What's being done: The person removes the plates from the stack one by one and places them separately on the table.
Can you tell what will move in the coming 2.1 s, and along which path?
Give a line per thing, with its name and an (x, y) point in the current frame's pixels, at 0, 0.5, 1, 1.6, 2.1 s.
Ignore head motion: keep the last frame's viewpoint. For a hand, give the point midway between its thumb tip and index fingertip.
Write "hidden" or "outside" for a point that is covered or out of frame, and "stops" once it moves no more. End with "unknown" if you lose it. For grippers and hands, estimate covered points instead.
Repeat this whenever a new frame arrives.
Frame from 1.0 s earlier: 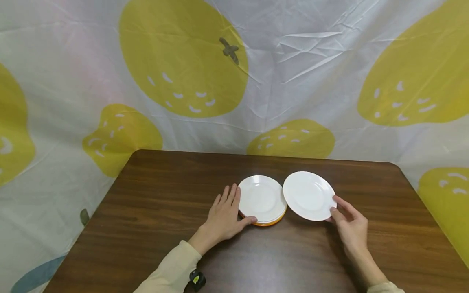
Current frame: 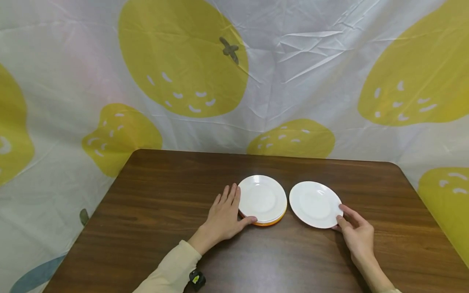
right hand: (334, 206) (335, 208) (337, 206) (324, 200) (305, 195)

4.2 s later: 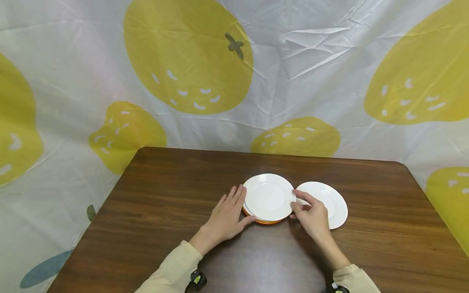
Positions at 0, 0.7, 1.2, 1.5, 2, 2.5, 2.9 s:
white plate: (270, 197) (274, 196) (281, 194) (285, 193) (293, 194) (301, 193) (310, 194)
right hand: (292, 195) (297, 195) (304, 195) (309, 196) (315, 196) (322, 196) (331, 197)

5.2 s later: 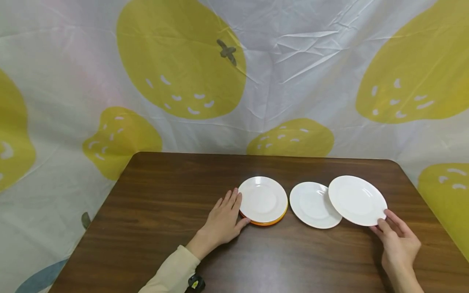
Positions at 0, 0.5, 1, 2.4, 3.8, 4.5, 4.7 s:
white plate: (358, 200) (368, 202) (375, 206) (377, 212) stops
right hand: (373, 209) (382, 212) (390, 215) (386, 221) (340, 187) (299, 186) (294, 187)

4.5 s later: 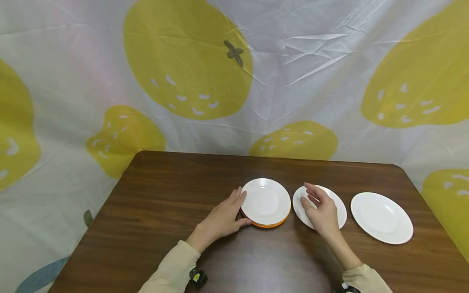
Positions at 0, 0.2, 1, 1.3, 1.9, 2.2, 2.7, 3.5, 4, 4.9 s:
white plate: (265, 201) (265, 201) (266, 202) (266, 203) (266, 203) (269, 201) (284, 201) (299, 207) (312, 211) (333, 224)
right hand: (302, 189) (297, 190) (288, 199) (288, 199) (287, 199) (291, 198) (306, 200) (319, 207) (329, 210) (353, 224)

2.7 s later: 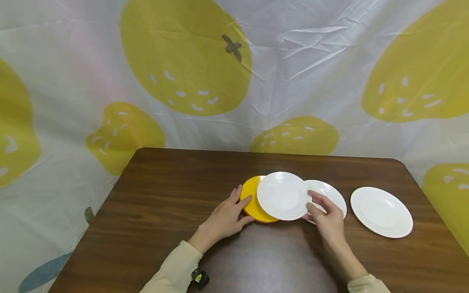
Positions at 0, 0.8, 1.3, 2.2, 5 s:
white plate: (284, 196) (299, 202) (312, 206) (333, 218) (416, 271)
right hand: (306, 195) (319, 202) (329, 205) (353, 218) (460, 278)

